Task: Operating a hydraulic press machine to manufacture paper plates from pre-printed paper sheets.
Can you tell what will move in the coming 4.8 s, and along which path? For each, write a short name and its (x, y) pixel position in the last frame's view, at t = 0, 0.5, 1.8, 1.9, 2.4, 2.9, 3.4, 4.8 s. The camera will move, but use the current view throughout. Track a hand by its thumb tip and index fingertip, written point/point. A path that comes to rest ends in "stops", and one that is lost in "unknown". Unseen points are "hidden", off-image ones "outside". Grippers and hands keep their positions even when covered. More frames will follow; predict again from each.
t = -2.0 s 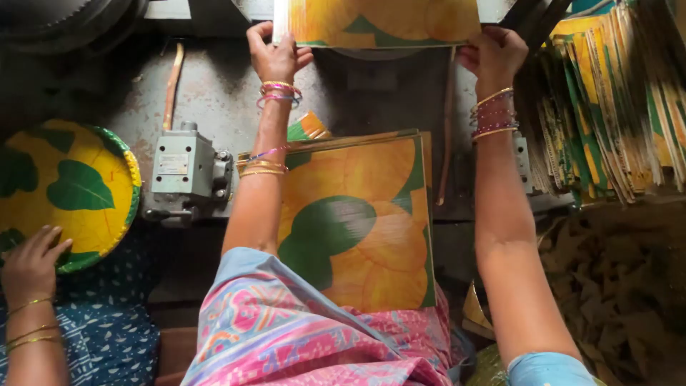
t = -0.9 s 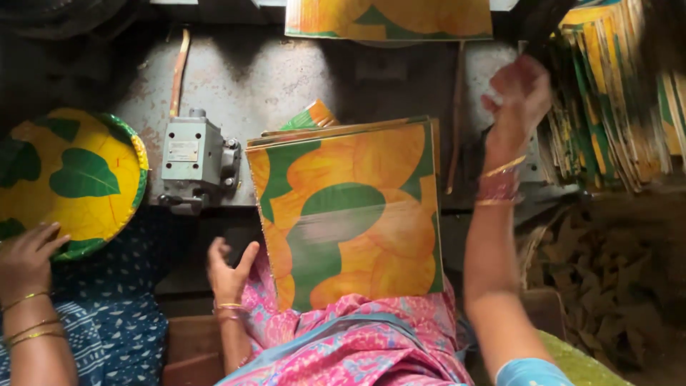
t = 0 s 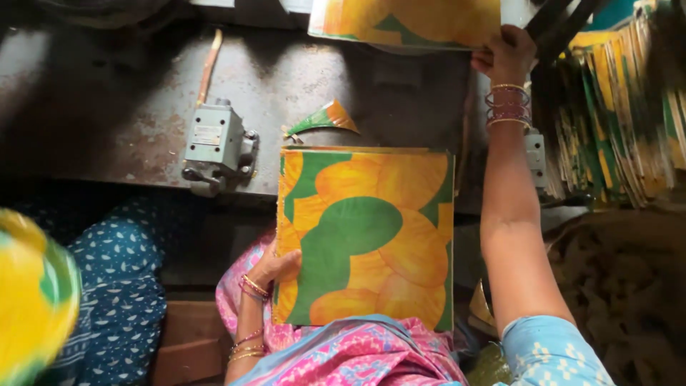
yellow-green printed sheet / plate: (407, 19) (408, 21) (383, 16) stops
yellow-green printed sheet: (364, 238) (369, 208) stops
stack of printed square sheets: (364, 238) (369, 208) stops
black valve lever: hidden hidden (546, 160) (542, 165) (543, 164) (540, 148) (534, 145) (522, 165)
left hand: (297, 252)/(301, 232) (258, 248)/(271, 237) (272, 189)/(268, 188) (284, 173)/(281, 173) (323, 109)/(320, 108) (330, 40)/(300, 22) (327, 46)/(302, 27) (279, 230)/(279, 222)
right hand: (490, 32)/(496, 27) (490, 36)/(495, 31) (567, 131)/(551, 146) (571, 142)/(556, 154) (575, 169)/(560, 179) (574, 162)/(555, 174) (569, 157)/(550, 171) (554, 150)/(542, 162)

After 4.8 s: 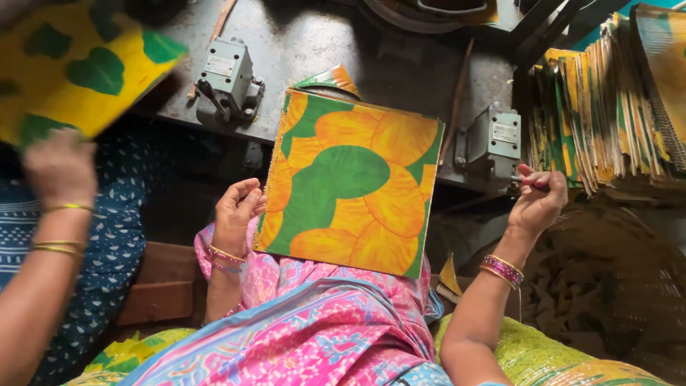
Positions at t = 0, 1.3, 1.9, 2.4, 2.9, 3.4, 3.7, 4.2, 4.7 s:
yellow-green printed sheet / plate: (456, 15) (456, 15) (456, 15) (456, 15) (440, 19) hidden hidden hidden hidden
black valve lever: (523, 181) (526, 180) (551, 176) (564, 178) stops
curved yellow paper offcut: hidden hidden hidden hidden (468, 78) (351, 143) (399, 191) (397, 269) (407, 236)
curved yellow paper offcut: hidden hidden hidden hidden (355, 1) (343, 5) (339, 18) (327, 31) (309, 127)
left hand: (256, 191)/(258, 182) (256, 183)/(257, 173) (252, 186)/(253, 178) (318, 55)/(324, 61) (335, 16)/(337, 27) (306, 42)/(311, 55) (284, 44)/(280, 43) (65, 112)/(89, 99) (284, 133)/(266, 139)
right hand: (559, 173)/(544, 183) (557, 185)/(542, 191) (581, 157)/(568, 157) (513, 48)/(512, 47) (487, 87)/(487, 88) (350, 158)/(346, 160) (395, 209)/(392, 207) (410, 289)/(403, 277) (406, 261)/(399, 230)

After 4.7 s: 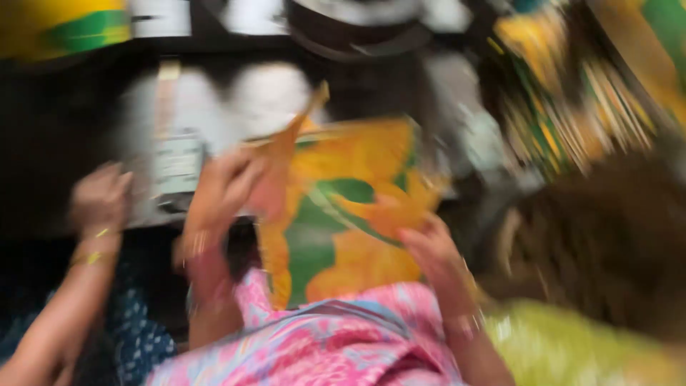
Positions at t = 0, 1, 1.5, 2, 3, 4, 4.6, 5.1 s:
yellow-green printed sheet: (343, 214) (343, 214) (360, 169) (359, 180) (360, 208) (356, 213) stops
stack of printed square sheets: (343, 214) (343, 214) (360, 169) (359, 180) (360, 208) (356, 213) stops
black valve lever: (505, 119) (505, 119) (505, 119) (505, 119) (505, 119) (423, 67) (432, 58) (437, 59)
curved yellow paper offcut: (394, 217) (425, 219) (418, 233) hidden hidden hidden hidden hidden
curved yellow paper offcut: (281, 148) (420, 252) (407, 247) hidden hidden hidden hidden hidden
green-orange triangular paper scrap: (303, 102) (303, 102) (303, 102) (303, 102) (338, 57) hidden hidden hidden
left hand: (261, 160)/(248, 170) (317, 202)/(299, 183) (309, 214)/(297, 204) (139, 119)/(140, 113) (213, 189)/(204, 193) (197, 279)/(209, 278) (189, 250)/(210, 254) (188, 242)/(211, 246)
right hand: (401, 239)/(386, 213) (431, 239)/(438, 228) (418, 253)/(424, 243) (622, 227)/(605, 217) (369, 79)/(363, 69) (409, 76)/(423, 75) (424, 65)/(431, 72) (433, 67)/(437, 71)

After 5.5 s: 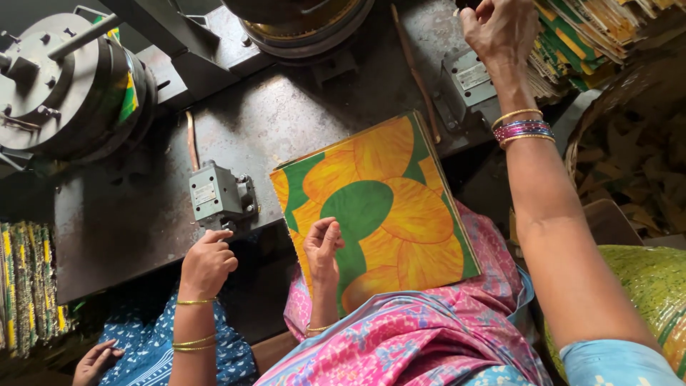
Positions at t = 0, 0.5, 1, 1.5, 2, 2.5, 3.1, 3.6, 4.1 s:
yellow-green printed sheet / plate: (302, 26) (302, 26) (302, 26) (302, 26) (329, 26) (391, 161) (650, 186) outside outside
yellow-green printed sheet: (373, 212) (373, 212) (373, 212) (373, 212) (373, 212) (373, 212) (373, 212) (373, 212) (408, 178)
black valve lever: (465, 6) (472, 1) (476, 5) (598, 111) stops
left hand: (236, 233)/(254, 233) (333, 220)/(333, 216) (334, 220)/(333, 216) (331, 215)/(329, 208) (318, 228)/(318, 219) (322, 151)/(294, 139) (373, 155)/(358, 152) outside (466, 199)/(446, 167)
right hand: (472, 12)/(478, 15) (483, 7)/(490, 4) (487, 13)/(495, 14) (367, 40)/(384, 6) (353, 95)/(350, 76) (488, 102)/(492, 88) (517, 200)/(511, 192) (436, 235)/(430, 215) (494, 200)/(505, 184)

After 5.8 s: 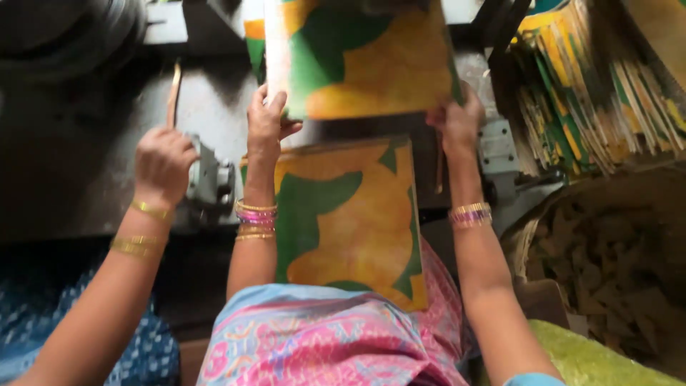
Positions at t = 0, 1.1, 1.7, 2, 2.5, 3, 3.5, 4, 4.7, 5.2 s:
yellow-green printed sheet: (362, 54) (359, 29) (359, 24) (358, 27) (421, 26) (421, 26) (421, 26) (399, 7) (358, 22) (358, 22)
black valve lever: (551, 182) (551, 182) (551, 182) (551, 182) (558, 179) (563, 177) (543, 179) (538, 174) (532, 170) (543, 166)
left hand: (284, 91)/(282, 82) (272, 53)/(266, 51) (269, 52)/(254, 53) (267, 57)/(251, 55) (286, 146)/(276, 136) (369, 184)/(369, 185) (311, 66)/(317, 75) (298, 41)/(306, 48) (385, 211)/(384, 215) (404, 262)/(399, 261)
right hand: (447, 92)/(455, 79) (444, 28)/(454, 13) (443, 30)/(448, 19) (443, 32)/(448, 20) (563, 127)/(569, 119) (590, 157)/(566, 169) (577, 182)/(562, 193) (578, 188)/(557, 199) (568, 178)/(551, 190) (573, 170)/(559, 181)

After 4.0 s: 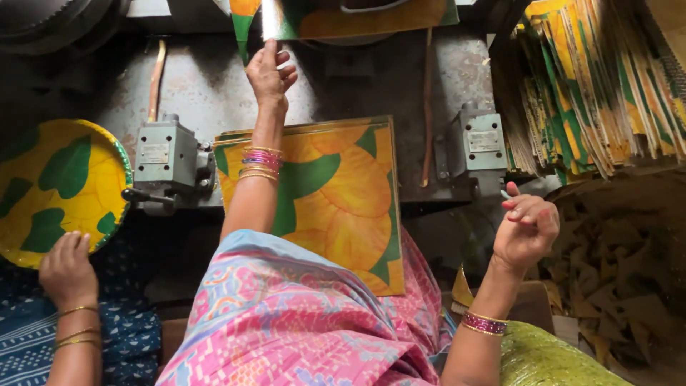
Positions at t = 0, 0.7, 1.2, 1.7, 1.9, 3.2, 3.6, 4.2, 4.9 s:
yellow-green printed sheet: (359, 17) (333, 21) stops
black valve lever: (508, 195) (501, 190) (513, 184) (533, 161) (533, 166) hidden hidden hidden (526, 159)
left hand: (269, 39)/(279, 46) (354, 223)/(354, 227) (374, 274)/(370, 272) (369, 278)/(365, 276) (372, 281)/(368, 279) (314, 251)/(311, 245) (80, 143)/(87, 144) (73, 151)/(80, 152) (109, 156)/(112, 159)
right hand: (547, 212)/(527, 221) (539, 201)/(522, 211) (545, 191)/(532, 200) (556, 146)/(529, 158) (560, 150)/(536, 154) (472, 93)/(486, 80) unknown

